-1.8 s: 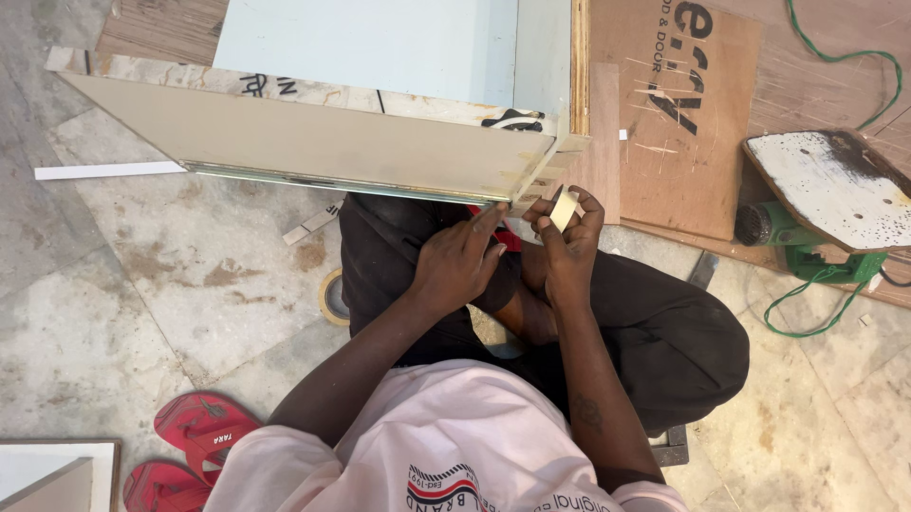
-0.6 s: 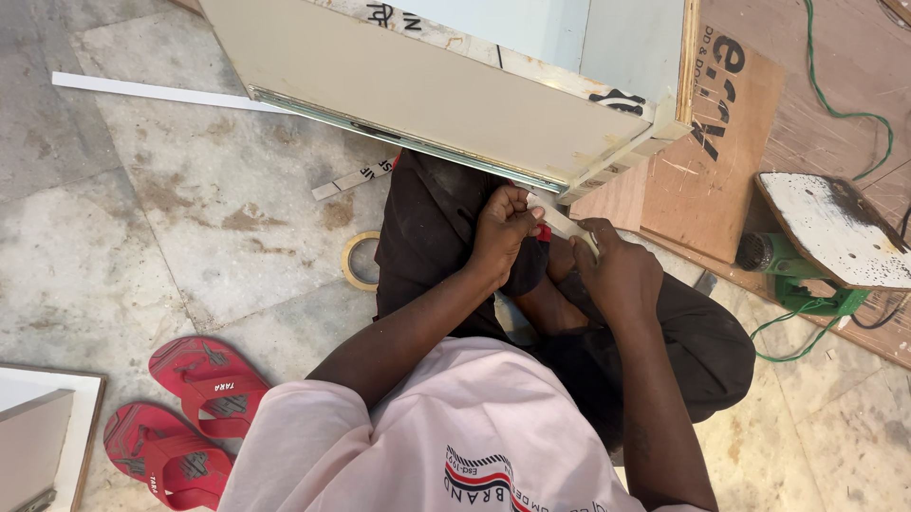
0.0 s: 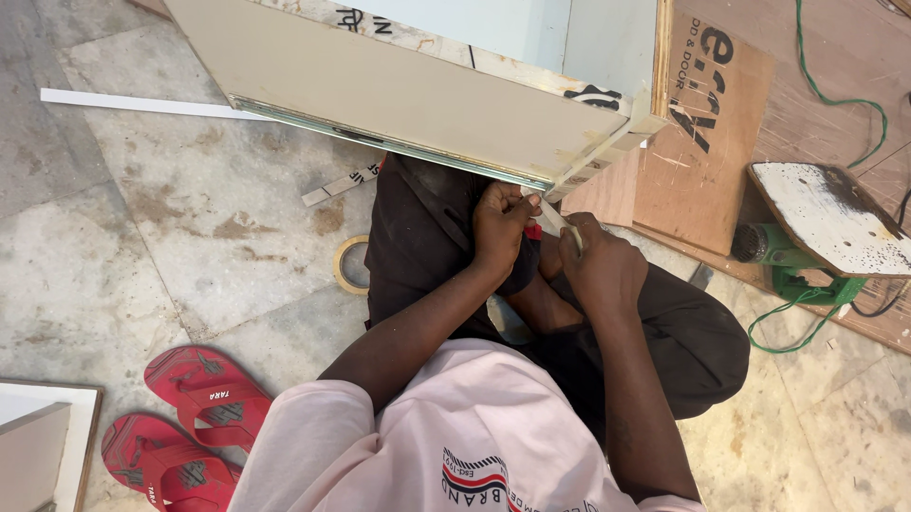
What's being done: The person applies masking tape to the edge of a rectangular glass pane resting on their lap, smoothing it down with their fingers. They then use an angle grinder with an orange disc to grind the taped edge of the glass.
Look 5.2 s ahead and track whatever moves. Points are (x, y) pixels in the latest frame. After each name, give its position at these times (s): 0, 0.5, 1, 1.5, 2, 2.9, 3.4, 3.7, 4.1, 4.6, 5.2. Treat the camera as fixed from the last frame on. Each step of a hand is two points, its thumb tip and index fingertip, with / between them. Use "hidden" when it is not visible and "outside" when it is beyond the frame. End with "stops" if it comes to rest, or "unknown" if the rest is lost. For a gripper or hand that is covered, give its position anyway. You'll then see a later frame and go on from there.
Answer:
roll of cream masking tape: (574, 239) (564, 233) (567, 238) (562, 235) (560, 236) (557, 234) (558, 231) (562, 233) (572, 226) (583, 214) (588, 163)
left hand: (533, 196)/(527, 193) (524, 196)/(514, 190) (526, 196)/(508, 181) (528, 190)/(512, 171) (536, 195)/(511, 166) (537, 194)/(523, 176) (533, 191)/(534, 190) (517, 195)/(517, 194) (554, 235)/(575, 217) (562, 196)/(565, 178) (560, 203)/(557, 181)
right hand: (563, 232)/(573, 223) (554, 223)/(568, 227) (559, 225)/(571, 229) (554, 224)/(565, 227) (551, 224)/(564, 229) (549, 223)/(560, 228) (551, 223)/(562, 227) (555, 223)/(566, 224) (559, 228)/(575, 219) (574, 216)/(588, 196) (571, 188)/(574, 177)

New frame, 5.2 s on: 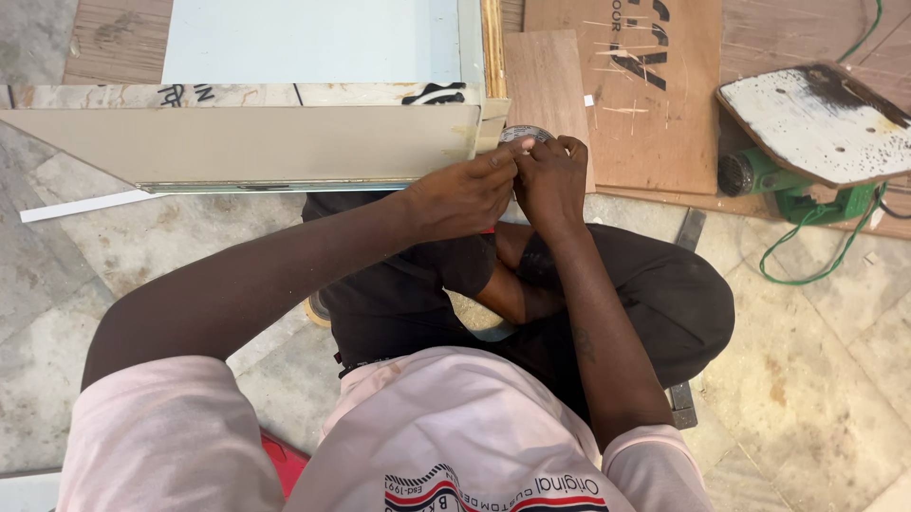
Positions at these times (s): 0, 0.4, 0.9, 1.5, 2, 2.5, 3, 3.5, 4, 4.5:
roll of cream masking tape: (525, 141) hidden hidden hidden (529, 193) (487, 189) (503, 186) (499, 196) (495, 199) (501, 203)
left hand: (491, 193)/(484, 171) (472, 242)/(481, 214) (459, 233)/(474, 196) (467, 253)/(506, 206) (501, 286)/(495, 250) (451, 199)/(449, 180) (451, 196)/(458, 185) (470, 208)/(464, 198) (462, 201)/(465, 196) (476, 200)/(478, 198)
right hand: (517, 170)/(514, 159) (501, 157)/(504, 143) (499, 160)/(495, 154) (487, 143)/(489, 133) (512, 204)/(534, 176) (491, 186)/(496, 156) (489, 198)/(511, 168) (482, 208)/(505, 178) (477, 211)/(502, 177) (481, 210)/(511, 181)

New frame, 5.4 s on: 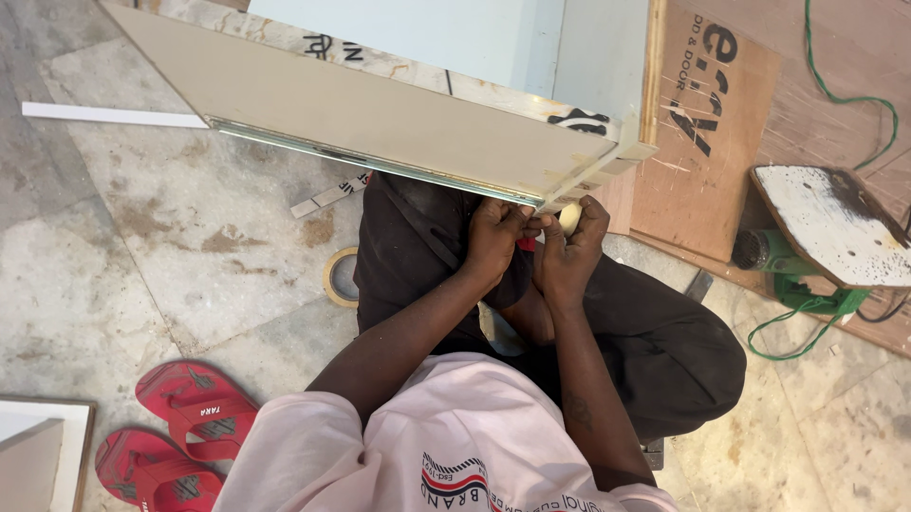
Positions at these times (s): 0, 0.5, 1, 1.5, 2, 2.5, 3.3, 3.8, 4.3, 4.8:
roll of cream masking tape: (568, 218) (572, 218) (572, 218) (574, 216) (573, 215) (576, 212) (577, 206) stops
left hand: (527, 203)/(530, 199) (530, 205)/(532, 197) (526, 214)/(524, 208) (532, 207)/(528, 199) (533, 203)/(532, 200) (513, 196)/(521, 187) (519, 225)/(512, 213) (505, 193)/(509, 169) (507, 193)/(508, 175) (509, 202)/(511, 186)
right hand: (546, 212)/(576, 196) (548, 214)/(582, 201) (546, 212)/(584, 199) (550, 210)/(585, 197) (549, 211)/(582, 198) (550, 208)/(585, 193) (554, 201)/(590, 186) (553, 198)/(586, 187) (553, 199)/(587, 186) (555, 201)/(594, 177)

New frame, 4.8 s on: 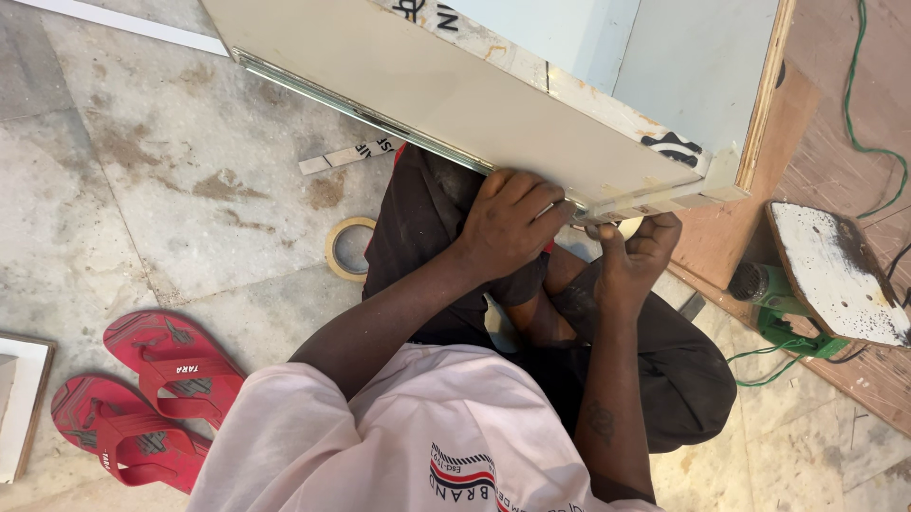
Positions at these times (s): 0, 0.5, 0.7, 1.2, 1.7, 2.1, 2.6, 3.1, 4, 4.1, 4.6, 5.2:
left hand: (561, 220)/(568, 204) (565, 231)/(569, 213) (576, 225)/(576, 211) (565, 220)/(574, 195) (561, 215)/(569, 194) (564, 213)/(571, 197) (570, 212)/(570, 200) (568, 207)/(565, 200) (560, 230)/(570, 214) (569, 232)/(566, 216) (579, 201)/(556, 209) (591, 228)/(610, 204)
right hand: (603, 225)/(645, 207) (606, 219)/(648, 212) (605, 217)/(647, 210) (590, 225)/(642, 206) (591, 225)/(635, 213) (591, 226)/(635, 218) (591, 226)/(633, 218) (589, 222)/(628, 216) (593, 221)/(634, 210) (594, 222)/(635, 213) (580, 207)/(632, 201) (588, 210)/(639, 201)

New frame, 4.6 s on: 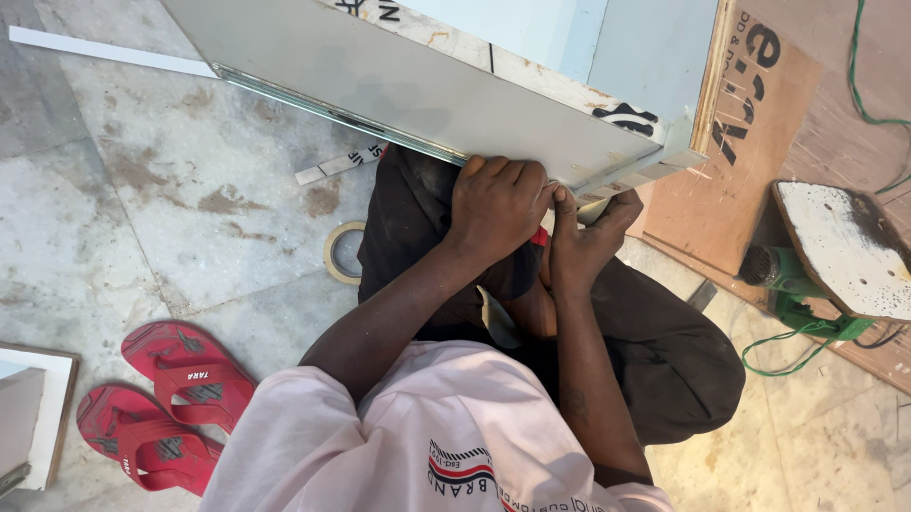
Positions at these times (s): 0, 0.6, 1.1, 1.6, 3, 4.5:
left hand: (551, 182)/(529, 191) (558, 204)/(570, 177) (577, 190)/(608, 157) (581, 197)/(606, 152) (591, 187)/(609, 151) (563, 286)/(565, 218)
right hand: (557, 189)/(609, 180) (565, 192)/(616, 180) (560, 196)/(616, 182) (574, 203)/(607, 187) (586, 206)/(614, 169) (576, 230)/(598, 215)

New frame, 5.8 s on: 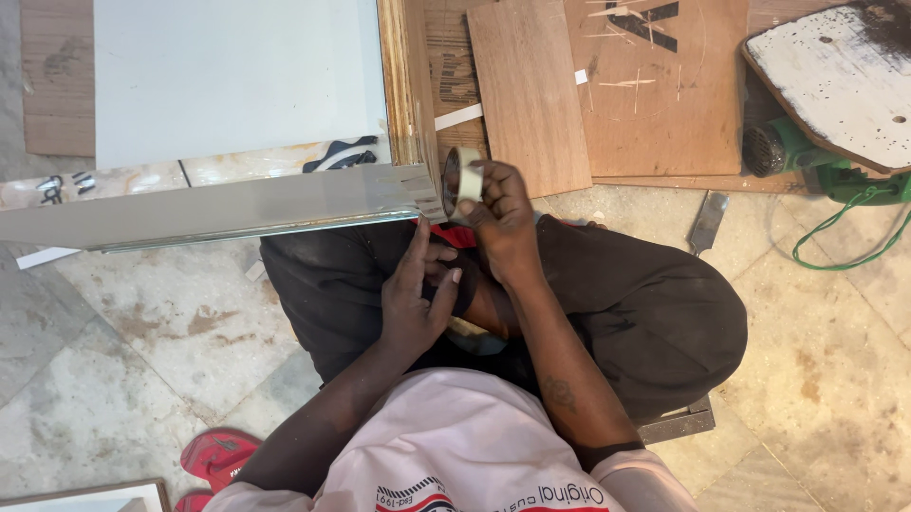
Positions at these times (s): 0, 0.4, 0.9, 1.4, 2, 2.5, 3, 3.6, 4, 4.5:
roll of cream masking tape: (461, 182) (460, 170) (461, 173) (466, 173) (473, 173) (475, 167) hidden hidden hidden hidden
left hand: (453, 273)/(420, 217) (455, 278)/(419, 218) (458, 283)/(422, 221) (466, 287)/(426, 226) (474, 285)/(428, 224) (475, 285)/(435, 224) (479, 285)/(445, 220) (474, 268)/(441, 218) (481, 269)/(451, 213) (482, 269)/(457, 214)
right hand: (456, 204)/(474, 165) (444, 198)/(463, 162) (447, 196)/(466, 163) (450, 196)/(472, 166) (468, 193)/(488, 171) (464, 190)/(480, 169) (464, 181)/(482, 146) (514, 187)/(533, 152) (475, 208)/(519, 173) (485, 201)/(519, 169)

